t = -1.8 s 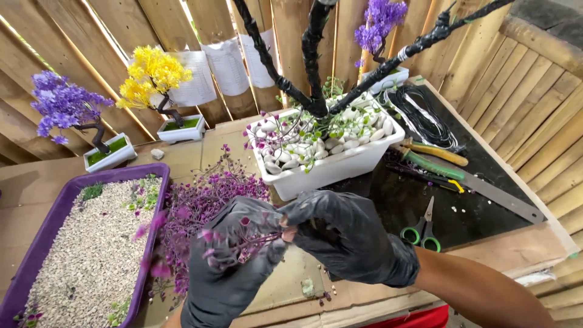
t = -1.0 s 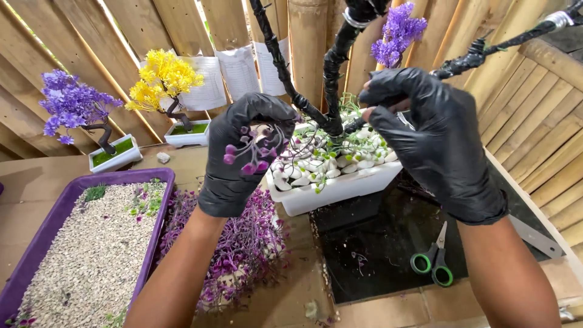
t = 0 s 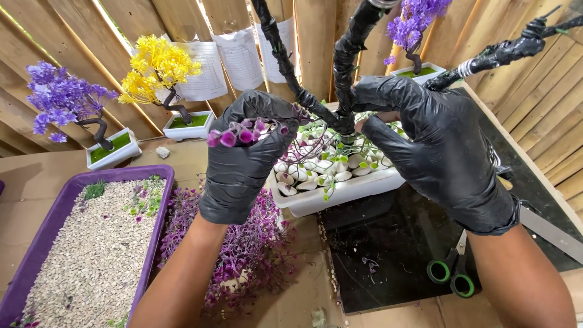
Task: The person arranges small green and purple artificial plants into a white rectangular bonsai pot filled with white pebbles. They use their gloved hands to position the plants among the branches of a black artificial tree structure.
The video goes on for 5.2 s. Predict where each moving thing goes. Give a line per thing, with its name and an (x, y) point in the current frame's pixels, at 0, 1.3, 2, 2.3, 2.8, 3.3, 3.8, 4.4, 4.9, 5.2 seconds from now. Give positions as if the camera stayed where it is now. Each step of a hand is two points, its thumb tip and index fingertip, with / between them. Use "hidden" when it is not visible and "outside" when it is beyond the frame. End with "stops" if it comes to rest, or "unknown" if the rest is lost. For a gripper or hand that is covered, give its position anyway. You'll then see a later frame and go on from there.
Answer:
purple artificial flower sprig: (253, 134) (267, 164) stops
purple artificial flower sprig: hidden hidden hidden hidden hidden hidden (335, 285) (322, 322) (153, 307) outside
left hand: (291, 124)/(286, 111) (303, 129)/(303, 118) (282, 142)/(275, 104) (211, 157)/(216, 105) (210, 248)/(214, 209) (239, 266)/(243, 230) (224, 265)/(240, 230) (255, 282)/(267, 277) (147, 242)/(148, 248) (142, 116)/(108, 125)
right hand: (362, 117)/(359, 87) (361, 119)/(360, 91) (369, 119)/(370, 87) (381, 131)/(387, 97) (276, 301)/(253, 295) (309, 282)/(301, 267) (341, 269)/(335, 269) (311, 305)/(307, 307) (359, 211)/(355, 200) (356, 132)/(331, 101)

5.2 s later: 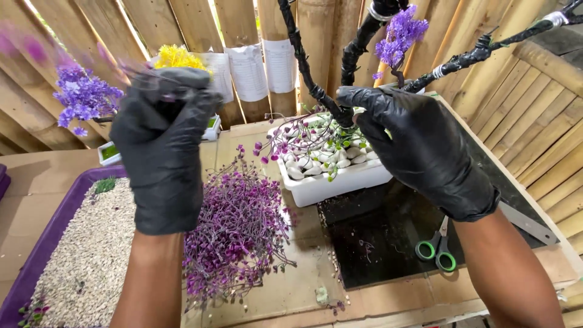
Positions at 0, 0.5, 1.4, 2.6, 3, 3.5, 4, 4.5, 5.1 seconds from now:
purple artificial flower sprig: (68, 55) (239, 16) (225, 58) (261, 36) (267, 35) (268, 34) (279, 35) (293, 25) (286, 22)
left hand: (208, 88)/(191, 90) (275, 73)/(282, 70) (292, 84)/(295, 78) (308, 74)/(318, 81) (308, 76)/(317, 81) (306, 75)/(313, 84) (305, 79)/(309, 77) (309, 80)/(312, 80) (308, 81)/(314, 80)
right hand: (360, 112)/(341, 87) (344, 107)/(316, 66) (355, 113)/(341, 84) (347, 117)/(339, 92) (348, 118)/(343, 83) (350, 121)/(345, 84) (349, 120)/(344, 91) stops

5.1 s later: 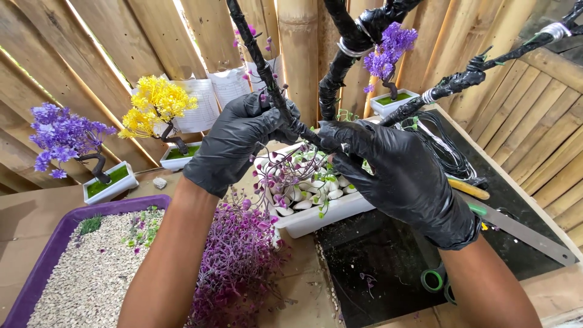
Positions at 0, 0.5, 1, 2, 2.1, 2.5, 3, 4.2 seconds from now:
purple artificial flower sprig: (256, 55) (236, 62) (233, 80) (248, 80) (230, 84) (239, 83) (228, 82) (238, 76)
left hand: (286, 115)/(294, 112) (285, 113)/(299, 118) (283, 113)/(286, 137) (287, 108)/(293, 120) (277, 109)/(283, 130) (281, 112)/(290, 123) (285, 113)/(269, 133) (290, 110)/(283, 127)
right hand: (333, 156)/(322, 127) (340, 134)/(340, 129) (329, 145)/(325, 125) (317, 136)/(318, 130) (322, 136)/(320, 129) (322, 135)/(320, 130) (321, 137)/(320, 128) (316, 140)/(311, 126)

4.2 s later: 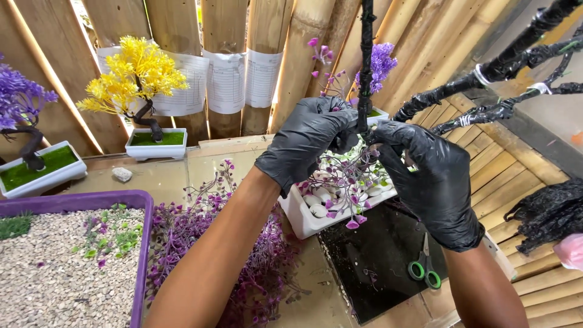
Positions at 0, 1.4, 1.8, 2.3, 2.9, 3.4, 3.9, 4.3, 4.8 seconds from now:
purple artificial flower sprig: (328, 68) (353, 85) (345, 84) (339, 67) (338, 83) (328, 102) stops
left hand: (357, 112)/(347, 127) (358, 115)/(355, 124) (352, 113)/(348, 124) (350, 113)/(349, 122) (354, 114)/(350, 123) (328, 106)/(332, 117) (256, 173)/(258, 183) (262, 306)/(259, 265) (249, 302)/(248, 265)
right hand: (379, 143)/(380, 130) (422, 176)/(424, 165) (388, 147)/(394, 138) (385, 147)/(389, 141) (384, 148)/(392, 144) (413, 157)/(418, 149) (323, 300)/(330, 292) (281, 283)/(270, 270) (341, 267)/(333, 259)

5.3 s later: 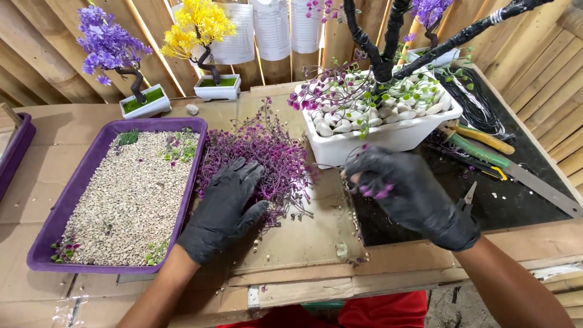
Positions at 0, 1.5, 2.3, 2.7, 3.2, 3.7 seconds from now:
purple artificial flower sprig: (372, 182) (351, 220) (361, 196) (351, 242) stops
left hand: (266, 204)/(262, 169) (304, 200)/(313, 189) (303, 184)/(299, 173) (276, 193)/(276, 168) (271, 191)/(265, 184) (270, 199)/(292, 173)
right hand: (351, 178)/(346, 170) (355, 225)/(327, 209) (378, 196)/(351, 181) (367, 221)/(339, 209) (306, 197)/(320, 192) (306, 206)/(308, 204)

